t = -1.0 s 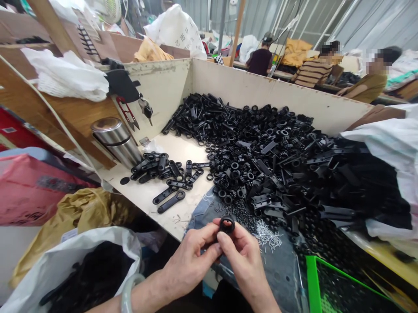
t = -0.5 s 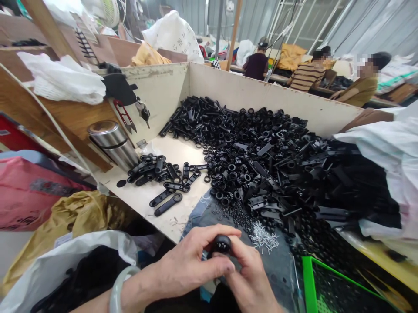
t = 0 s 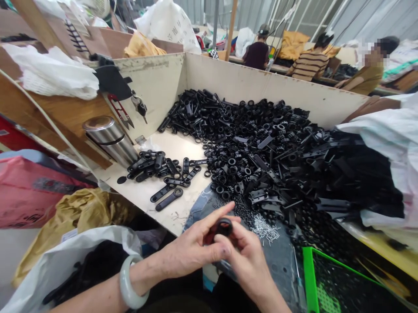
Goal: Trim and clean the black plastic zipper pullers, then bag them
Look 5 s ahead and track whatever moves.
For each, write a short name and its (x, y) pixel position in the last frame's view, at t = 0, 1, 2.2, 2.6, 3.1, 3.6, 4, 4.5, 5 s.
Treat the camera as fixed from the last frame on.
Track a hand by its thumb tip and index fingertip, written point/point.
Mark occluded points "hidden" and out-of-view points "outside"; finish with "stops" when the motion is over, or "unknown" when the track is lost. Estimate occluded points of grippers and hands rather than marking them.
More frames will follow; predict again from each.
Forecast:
black plastic puller with ring end: (222, 231) (225, 242) (237, 243) (233, 240) stops
left hand: (230, 250)/(231, 206) (236, 255)/(240, 261) (199, 220)/(200, 208) (211, 222)/(213, 224) (217, 213)/(218, 214) (214, 207)/(216, 213) (213, 208)/(216, 212) (213, 204)/(216, 209) (211, 204)/(215, 209)
right hand: (220, 237)/(214, 233) (220, 252)/(215, 232) (248, 252)/(244, 246) (250, 219)/(247, 221) (238, 217)/(237, 222) (238, 221)/(234, 223) (224, 211)/(219, 211) (219, 206)/(216, 208) (218, 208)/(214, 209)

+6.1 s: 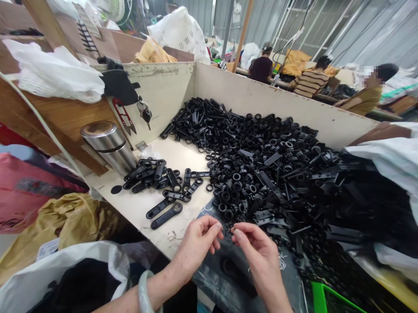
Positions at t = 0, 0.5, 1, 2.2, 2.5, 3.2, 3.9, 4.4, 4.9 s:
black plastic puller with ring end: (167, 217) (167, 217) (167, 217) (167, 217) (167, 217) (170, 212) (200, 244) (222, 264) (219, 265)
left hand: (224, 222)/(222, 232) (235, 234)/(232, 250) (237, 241)/(235, 256) (233, 247)/(230, 255) (230, 248)/(227, 256) (170, 213)/(175, 206) (209, 228)/(211, 238) (235, 269)/(227, 267) (229, 263)/(230, 267)
right hand: (235, 232)/(233, 228) (238, 247)/(236, 245) (237, 250)/(236, 250) (237, 260)/(232, 254) (235, 259)/(230, 253) (224, 255)/(223, 256) (232, 258)/(229, 263) (233, 265)/(229, 265) (232, 270)/(224, 262)

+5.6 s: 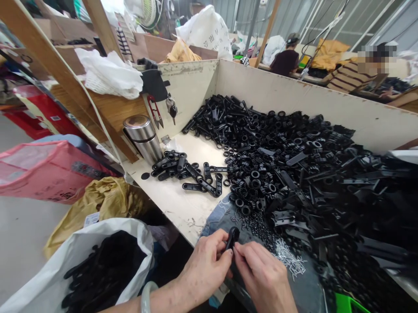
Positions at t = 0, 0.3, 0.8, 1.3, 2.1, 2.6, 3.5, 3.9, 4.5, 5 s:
black plastic puller with ring end: (231, 243) (213, 243) (209, 238) (221, 242) (217, 243) (213, 243) (218, 242) (222, 242) (234, 237) (243, 242)
black plastic puller cover piece: hidden hidden hidden hidden hidden hidden hidden hidden (284, 215) (237, 239)
left hand: (232, 250)/(232, 252) (223, 240)/(220, 243) (225, 238)/(218, 239) (220, 241)/(221, 237) (222, 230)/(221, 241) (225, 231)/(220, 241) (222, 235)/(217, 240) (223, 233)/(222, 238) (232, 230)/(239, 229) (239, 235)/(245, 225)
right hand: (241, 250)/(235, 258) (230, 241)/(224, 249) (227, 240)/(224, 247) (220, 258)/(219, 250) (227, 234)/(225, 242) (225, 238)/(226, 247) (220, 255)/(221, 251) (234, 238)/(232, 237) (295, 221)/(290, 215) (241, 247)/(238, 243)

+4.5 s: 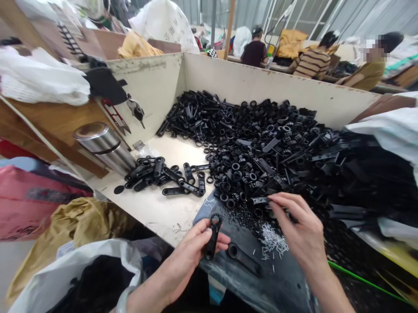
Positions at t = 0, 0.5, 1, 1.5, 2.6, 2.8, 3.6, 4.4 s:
black plastic puller with ring end: (213, 237) (220, 238) (220, 241) (216, 240) (220, 249) (219, 246) (224, 259) (214, 251)
black plastic puller cover piece: (263, 202) (220, 237) (221, 239) (216, 238) (220, 249) (219, 246) (224, 259) (214, 251)
left hand: (215, 228)/(223, 225) (220, 233)/(227, 221) (222, 236)/(226, 222) (220, 233)/(223, 222) (225, 248)/(226, 254) (225, 252)/(224, 248) (220, 268)/(228, 234) (223, 243)/(227, 239)
right hand: (272, 206)/(268, 201) (225, 243)/(224, 239) (226, 247)/(224, 245) (225, 248)/(222, 242) (225, 248)/(223, 247) (224, 251)/(221, 243) (221, 263)/(219, 264) (229, 262)/(227, 259)

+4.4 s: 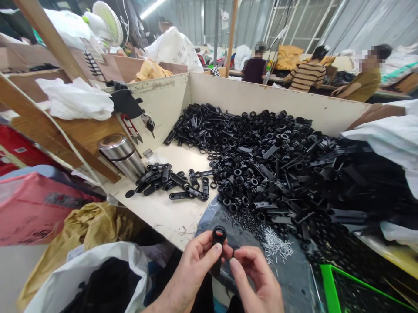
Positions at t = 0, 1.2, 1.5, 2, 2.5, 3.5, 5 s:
black plastic puller with ring end: (217, 249) (227, 260) (226, 257) (217, 233) (255, 244) (238, 248) (234, 245)
black plastic puller cover piece: (217, 249) (227, 259) (226, 256) (217, 233) (255, 244) (238, 249) (234, 244)
left hand: (225, 241)/(229, 239) (236, 263)/(246, 255) (231, 258)/(239, 248) (214, 230)/(221, 220) (237, 268)/(244, 257) (228, 264)/(232, 261) (212, 215)/(216, 216)
right hand: (232, 261)/(230, 259) (230, 249)/(227, 242) (222, 255)/(217, 240) (234, 240)/(220, 243) (271, 261)/(267, 252) (255, 259)/(251, 252) (242, 235)/(238, 232)

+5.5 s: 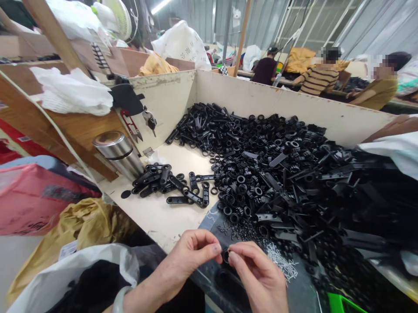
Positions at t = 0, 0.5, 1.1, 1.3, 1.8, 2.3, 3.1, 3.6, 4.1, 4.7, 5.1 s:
black plastic puller with ring end: (206, 194) (206, 194) (206, 194) (206, 194) (206, 194) (206, 194) (204, 186) (212, 253) (222, 280) (224, 269) (223, 274)
left hand: (224, 244)/(221, 253) (224, 265)/(224, 273) (226, 264)/(225, 276) (226, 264)/(224, 276) (222, 260)/(220, 262) (219, 258)/(215, 261) (207, 190)/(205, 194) (221, 247)/(221, 243) (233, 278)/(231, 276) (224, 281)/(223, 283) (222, 280)/(221, 281)
right hand: (231, 255)/(228, 254) (226, 270)/(222, 274) (228, 273)/(228, 277) (228, 275)/(226, 278) (230, 271)/(223, 263) (225, 267)/(220, 259) (242, 249)/(239, 251) (236, 275)/(231, 278) (234, 282)/(227, 275) (233, 292)/(224, 279) (231, 291)/(223, 282)

